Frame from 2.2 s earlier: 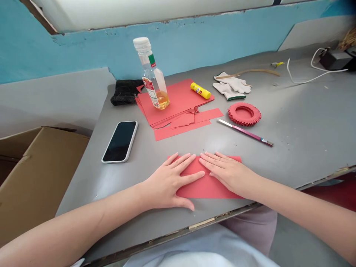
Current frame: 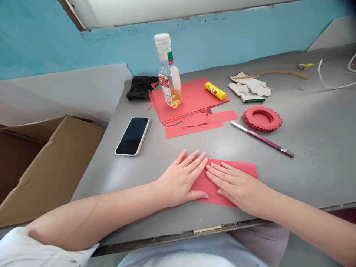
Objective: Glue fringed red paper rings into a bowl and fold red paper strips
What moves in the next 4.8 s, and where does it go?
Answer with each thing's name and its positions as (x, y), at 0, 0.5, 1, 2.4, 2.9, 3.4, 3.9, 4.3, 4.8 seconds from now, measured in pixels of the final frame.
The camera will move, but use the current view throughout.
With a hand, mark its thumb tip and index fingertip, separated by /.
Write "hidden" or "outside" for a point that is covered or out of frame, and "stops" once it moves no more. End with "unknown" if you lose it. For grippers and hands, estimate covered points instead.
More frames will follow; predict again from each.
red paper sheet: (214, 184) (214, 184) (214, 183) (214, 184) (212, 184) (201, 173) (200, 172) (200, 174) (205, 174)
left hand: (210, 199)/(209, 160) (209, 199)/(206, 159) (181, 194)/(174, 155) (181, 194)/(183, 154) (187, 202)/(197, 185) (189, 201)/(183, 173) (189, 203)/(181, 173) (184, 186)/(178, 167) (209, 194)/(209, 155)
right hand: (220, 190)/(206, 174) (220, 189)/(206, 174) (221, 188)/(206, 175) (225, 189)/(207, 178) (209, 182)/(192, 176) (192, 179)/(178, 165) (193, 180)/(177, 165) (206, 178)/(192, 161) (217, 170)/(202, 161)

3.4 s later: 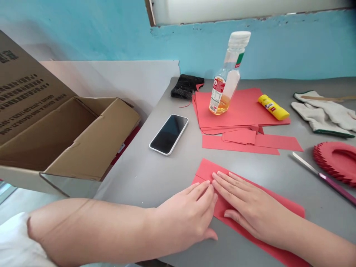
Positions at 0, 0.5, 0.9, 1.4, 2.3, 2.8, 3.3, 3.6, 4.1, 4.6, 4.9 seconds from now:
red paper sheet: (242, 208) (242, 207) (241, 209) (246, 211) (247, 212) (245, 209) (245, 205) (246, 208) (242, 196) (245, 207) (244, 209)
purple-handled craft knife: (325, 179) (325, 179) (325, 179) (325, 179) (325, 179) (325, 179) (325, 179) (325, 179) (325, 179) (330, 188) outside
left hand: (219, 238)/(216, 196) (219, 240)/(215, 195) (218, 216)/(212, 187) (252, 245)/(256, 188) (244, 255)/(264, 210) (203, 223)/(227, 192) (187, 201)/(199, 179) (226, 202)/(224, 180) (262, 187)/(286, 180) (269, 197)/(269, 192) (273, 195)/(269, 191)
right hand: (226, 208)/(213, 184) (227, 209)/(212, 184) (245, 215)/(231, 186) (264, 211)/(245, 191) (276, 215)/(256, 191) (287, 219)/(264, 198) (306, 231)/(282, 208) (291, 225)/(280, 214) (308, 195)/(298, 201) outside outside

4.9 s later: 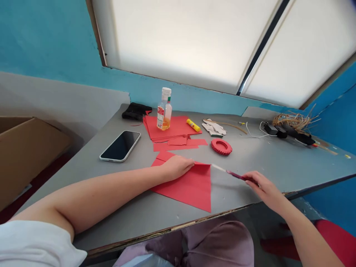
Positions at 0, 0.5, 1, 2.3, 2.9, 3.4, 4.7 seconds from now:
red paper sheet: (185, 182) (184, 182) hidden (186, 171) stops
purple-handled craft knife: (234, 174) (228, 169) (223, 167) (207, 161) (197, 158) (190, 156) (181, 151)
left hand: (194, 165)/(195, 167) (199, 192)/(205, 170) unknown
right hand: (245, 179)/(240, 178) (237, 169)/(232, 169) (234, 166)/(228, 166) (219, 161)/(212, 159) (208, 156)/(203, 157) (201, 154)/(195, 155) (194, 150)/(189, 150)

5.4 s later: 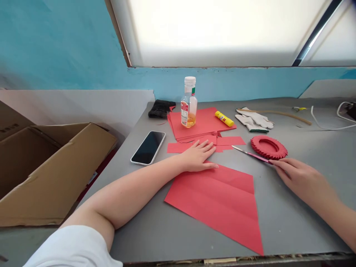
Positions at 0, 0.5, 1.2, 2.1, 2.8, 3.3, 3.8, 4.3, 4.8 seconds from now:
red paper sheet: (218, 200) (218, 200) (232, 206) (231, 212) (217, 173) (217, 173) (217, 173) (212, 172) (216, 174)
purple-handled craft knife: (258, 157) (267, 160) stops
long red paper strip: (190, 149) (194, 149) (201, 150) stops
left hand: (220, 169)/(218, 148) (210, 171)/(209, 165) (220, 191)/(220, 175) (224, 218)/(231, 196) (216, 181)/(216, 160) unknown
right hand: (277, 167)/(272, 163) (251, 174)/(250, 158) (258, 188)/(245, 187) (245, 219)/(235, 194) (222, 176)/(214, 163) stops

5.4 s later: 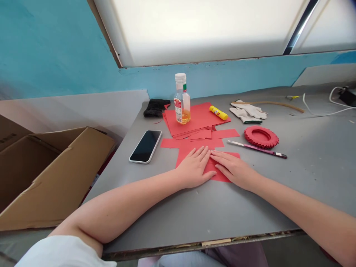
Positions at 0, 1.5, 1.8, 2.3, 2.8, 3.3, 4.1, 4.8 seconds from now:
right hand: (219, 165)/(209, 155) (242, 161)/(234, 159) (241, 154)/(235, 159) (210, 153)/(207, 155) (230, 157)/(232, 155) (229, 157)/(230, 154) (199, 169)/(187, 168) (201, 172)/(184, 164)

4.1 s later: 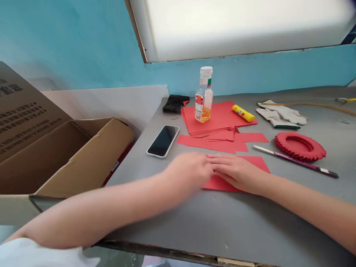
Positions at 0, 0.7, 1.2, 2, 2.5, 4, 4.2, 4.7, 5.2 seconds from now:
red paper sheet: (227, 174) (228, 172) (225, 172) (227, 173) (227, 174) (222, 164) (223, 167) stops
left hand: (210, 179)/(204, 176) (226, 244)/(221, 184) (215, 191)/(214, 159) (215, 189)/(211, 160) (205, 166)/(204, 162) (212, 177)/(213, 161) (225, 215)/(218, 174) stops
right hand: (219, 172)/(205, 169) (220, 176)/(202, 164) (220, 171)/(205, 165) (233, 158)/(230, 162) (255, 154)/(259, 157) (217, 170)/(208, 159) (221, 171)/(212, 160) stops

